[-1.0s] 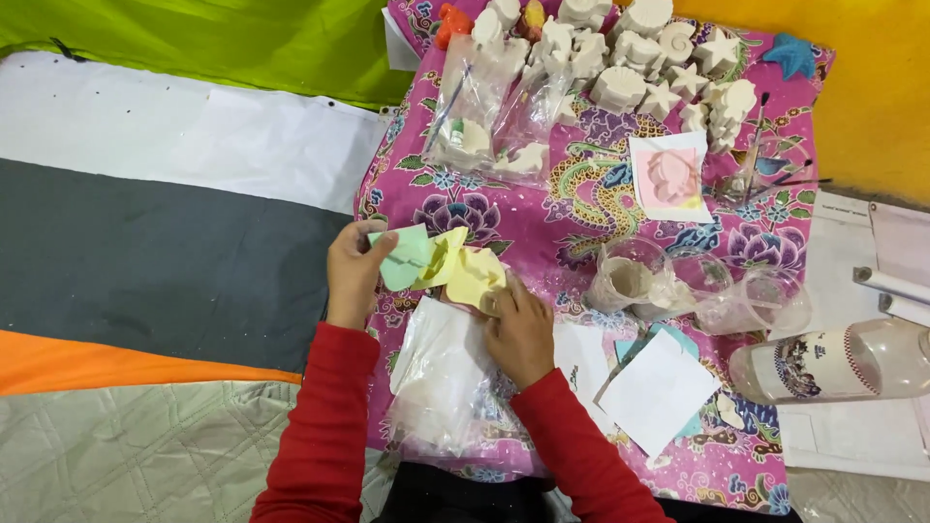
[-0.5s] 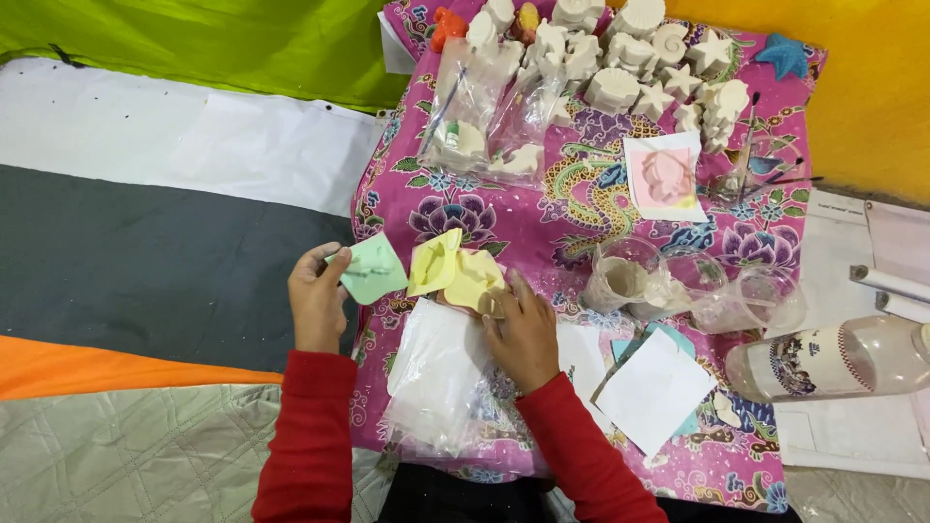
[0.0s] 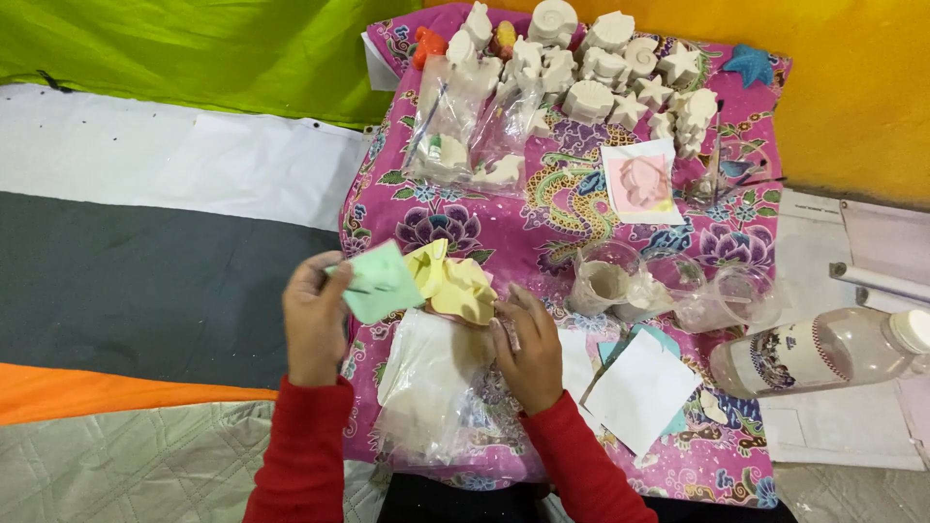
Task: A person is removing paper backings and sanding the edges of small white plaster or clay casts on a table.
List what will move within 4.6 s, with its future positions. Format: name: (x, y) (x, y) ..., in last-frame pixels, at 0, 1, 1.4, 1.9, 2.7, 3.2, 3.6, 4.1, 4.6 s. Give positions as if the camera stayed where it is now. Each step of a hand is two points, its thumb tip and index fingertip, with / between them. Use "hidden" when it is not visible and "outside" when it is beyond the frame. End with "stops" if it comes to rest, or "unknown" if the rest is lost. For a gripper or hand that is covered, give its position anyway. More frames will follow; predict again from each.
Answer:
mint green silicone mold: (379, 282) (538, 384) stops
clear plastic mixing cup with plaster residue: (603, 279) (606, 277) (587, 311) (561, 315) (561, 307) stops
small clear plastic spoon: hidden hidden (605, 337) (576, 339) (673, 297) (666, 294) (669, 293) (681, 296) (689, 309)
left hand: (349, 267)/(341, 258) (634, 311)/(564, 221) (605, 340)/(572, 274) (582, 339)/(517, 276) (581, 336)/(527, 261) (584, 333)/(534, 262) (583, 330)/(529, 260) (587, 330)/(533, 258) (588, 330)/(538, 259)
right hand: (497, 320)/(496, 304) (600, 379)/(599, 365) (611, 363)/(622, 345) (582, 352)/(587, 342) (693, 294)/(700, 288) (688, 293)/(680, 299) (694, 291)/(684, 307) (721, 285)/(708, 286) (737, 312)/(726, 305)

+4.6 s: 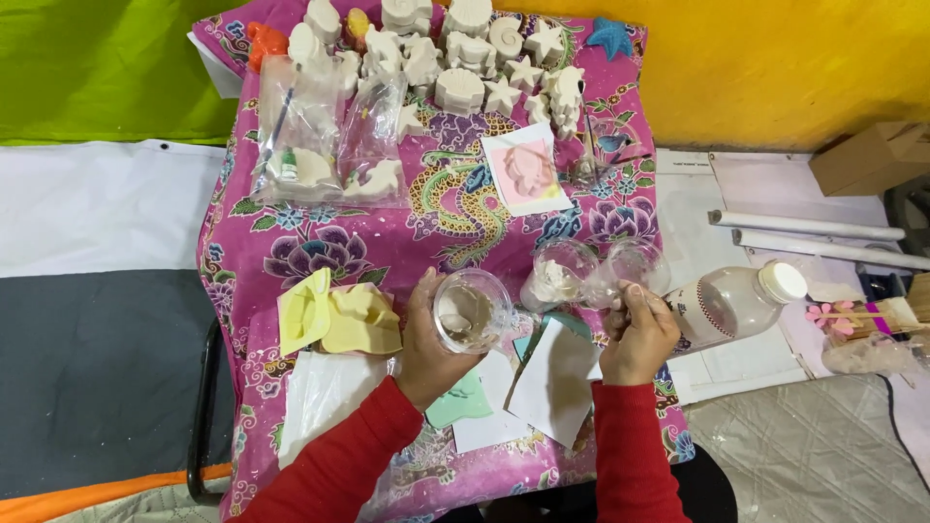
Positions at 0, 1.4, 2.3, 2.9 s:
small clear plastic spoon: (593, 291) (593, 299) (574, 271) (574, 279)
left hand: (498, 336)/(432, 272) (504, 354)/(448, 282) (499, 337)/(438, 273) (499, 343)/(443, 275)
right hand: (635, 286)/(624, 281) (654, 325)/(638, 321) (593, 270)/(595, 278) (605, 265)/(592, 281)

